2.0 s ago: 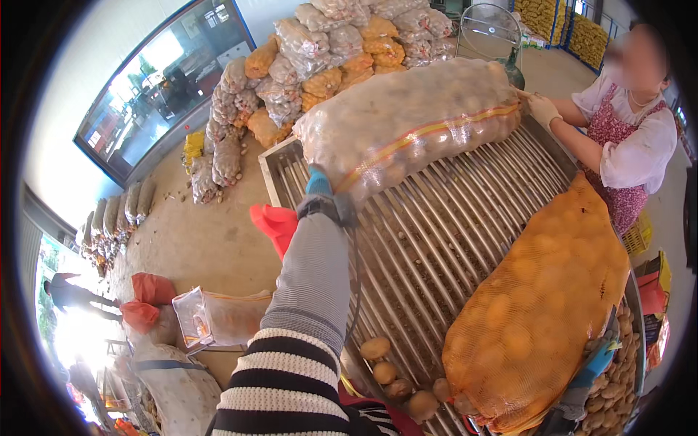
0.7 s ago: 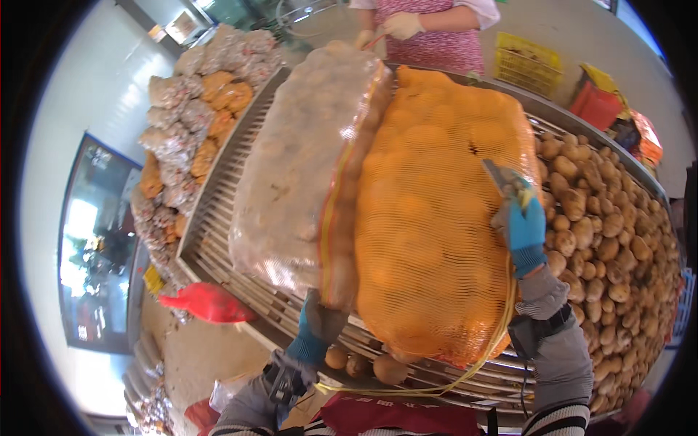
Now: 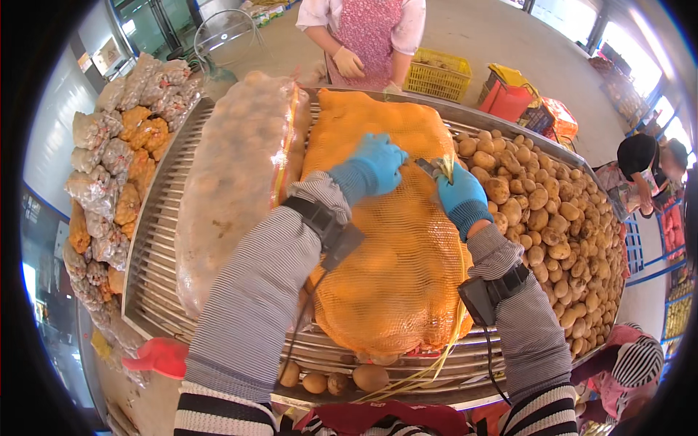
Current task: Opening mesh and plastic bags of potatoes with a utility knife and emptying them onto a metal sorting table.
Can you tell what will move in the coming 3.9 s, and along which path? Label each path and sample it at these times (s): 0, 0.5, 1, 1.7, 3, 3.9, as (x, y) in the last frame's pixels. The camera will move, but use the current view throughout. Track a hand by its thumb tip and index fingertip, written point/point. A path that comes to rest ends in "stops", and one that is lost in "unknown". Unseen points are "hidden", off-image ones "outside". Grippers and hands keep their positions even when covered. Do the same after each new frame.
orange mesh potato bag: (387, 223) (384, 225) (394, 221) (380, 246) (418, 263) (401, 296)
utility knife: (432, 169) (391, 166) (409, 231) (417, 227) (425, 309) (466, 335)
left hand: (399, 173)/(402, 161) (370, 169)/(378, 170) (348, 212)/(357, 214) (374, 236)/(388, 228) (397, 329)/(383, 308) (383, 360)/(376, 347)
right hand: (439, 174)/(444, 171) (405, 179)/(402, 176) (413, 246)/(408, 233) (424, 242)/(426, 224) (426, 322)/(434, 297) (466, 352)/(469, 332)

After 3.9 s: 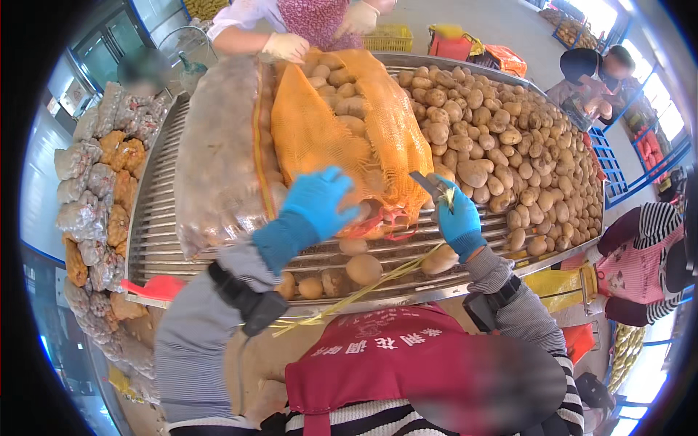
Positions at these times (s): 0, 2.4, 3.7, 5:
utility knife: (429, 186) (395, 209) (374, 245) (376, 258)
left hand: (353, 214)/(343, 200) (368, 199)/(369, 185) (356, 240)/(346, 235) (371, 263)/(355, 262)
right hand: (435, 202)/(432, 185) (402, 225)/(405, 202) (389, 258)/(379, 239) (390, 265)/(383, 238)

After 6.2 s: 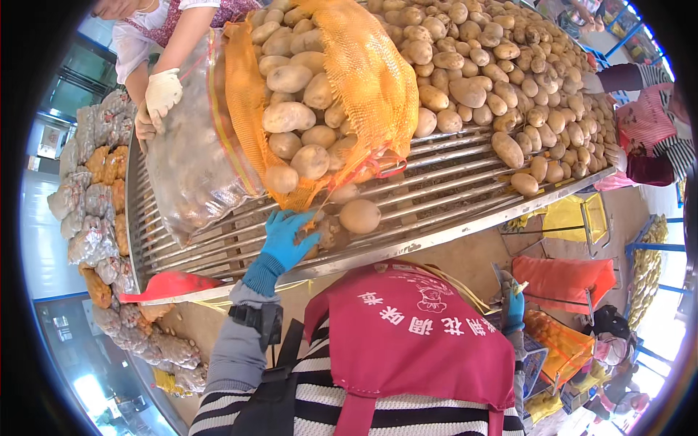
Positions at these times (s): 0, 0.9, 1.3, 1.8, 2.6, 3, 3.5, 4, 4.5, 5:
utility knife: (503, 279) (471, 272) (462, 268) (369, 278) hidden hidden hidden hidden hidden hidden
mud-caked potato: (325, 231) (325, 231) (324, 227) (333, 225) (436, 210) (474, 182) (484, 161) (513, 165) (524, 180) (521, 187)
left hand: (318, 235)/(310, 225) (333, 247)/(328, 222) (341, 240)/(315, 213) (346, 235)/(323, 206) (442, 221)/(440, 199) (472, 164)/(465, 171) (443, 142)/(454, 151) (451, 151)/(454, 154) (444, 166)/(446, 169) (419, 192)/(432, 211)
right hand: (508, 283)/(506, 273) (470, 274)/(468, 267) (461, 266)/(461, 266) (378, 292)/(381, 271) (447, 204)/(446, 191) (484, 167)/(479, 171) (504, 150)/(490, 141) (527, 151)/(509, 141) (534, 167)/(520, 161) (528, 170)/(511, 164)

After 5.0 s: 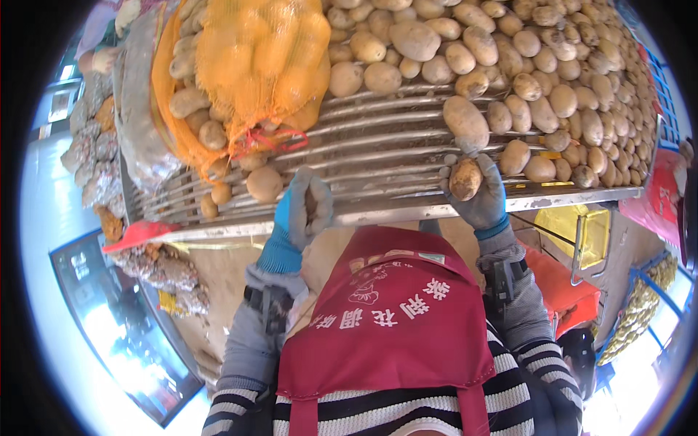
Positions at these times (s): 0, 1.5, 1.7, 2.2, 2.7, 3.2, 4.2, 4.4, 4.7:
mud-caked potato: (466, 179) (412, 169) (407, 152) (389, 140) (367, 116) (371, 123) (376, 134) (387, 125) (404, 120)
left hand: (304, 171)/(319, 192) (407, 194)/(400, 161) (386, 154)/(393, 145) (377, 128)/(391, 128) (357, 100)/(372, 102) (369, 83)/(382, 86) (356, 114)/(372, 131) (364, 144)/(359, 128) (357, 176)/(347, 152)
right hand: (486, 157)/(462, 144) (413, 172)/(408, 159) (425, 146)/(410, 143) (406, 130)/(406, 128) (405, 102)/(411, 78) (389, 76)/(396, 76) (394, 104)/(389, 96) (435, 106)/(423, 72) (475, 146)/(463, 106)

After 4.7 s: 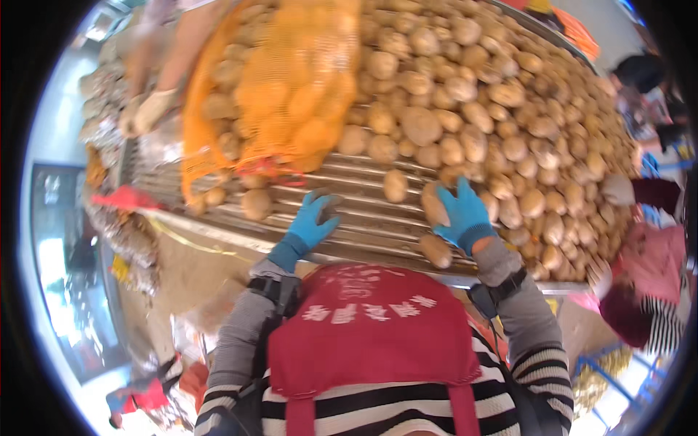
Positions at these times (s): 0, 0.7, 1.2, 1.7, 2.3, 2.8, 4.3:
orange mesh potato bag: (273, 93) (273, 93) (273, 93) (273, 93) (280, 76) (307, 68) (300, 65)
large round potato: (257, 204) (257, 178) hidden hidden hidden hidden hidden
pair of large potatoes: hidden hidden hidden (253, 62) (253, 62) (255, 56) (196, 94)
left hand: (339, 221)/(337, 199) (263, 200)/(258, 189) (246, 209)/(245, 183) (210, 194)/(214, 179) (227, 123)/(212, 96) (232, 128)/(231, 115) (214, 132)/(214, 127)
right hand: (444, 226)/(445, 190) (441, 214)/(442, 196) (275, 169)/(268, 156) (256, 193)/(255, 177) (310, 111)/(314, 72) (249, 82)/(251, 57) (179, 105)/(187, 78)

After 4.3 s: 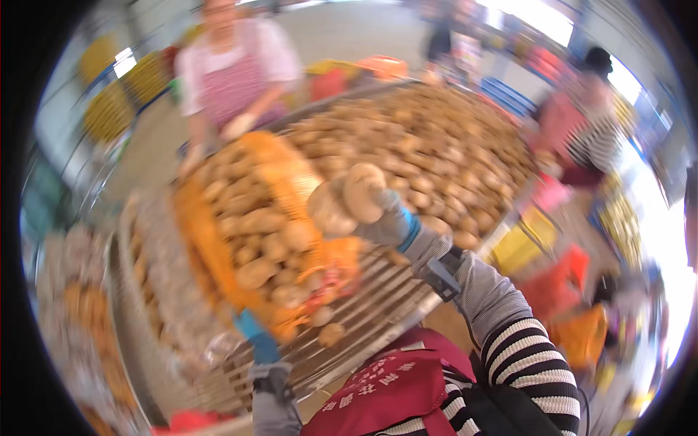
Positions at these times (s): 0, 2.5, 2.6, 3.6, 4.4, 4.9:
orange mesh potato bag: (265, 229) (274, 212) (276, 205) (371, 157) (339, 186) (300, 202)
left hand: (232, 322)/(230, 318) (257, 285)/(256, 283) (260, 279)/(259, 277) (479, 165)/(468, 161) (343, 285)/(343, 284) (325, 266)/(339, 250)
right hand: (371, 193)/(316, 200) (340, 289)/(341, 286) (346, 285)/(345, 283) (442, 228)/(430, 217) (431, 215)/(422, 221) (350, 275)/(347, 282)

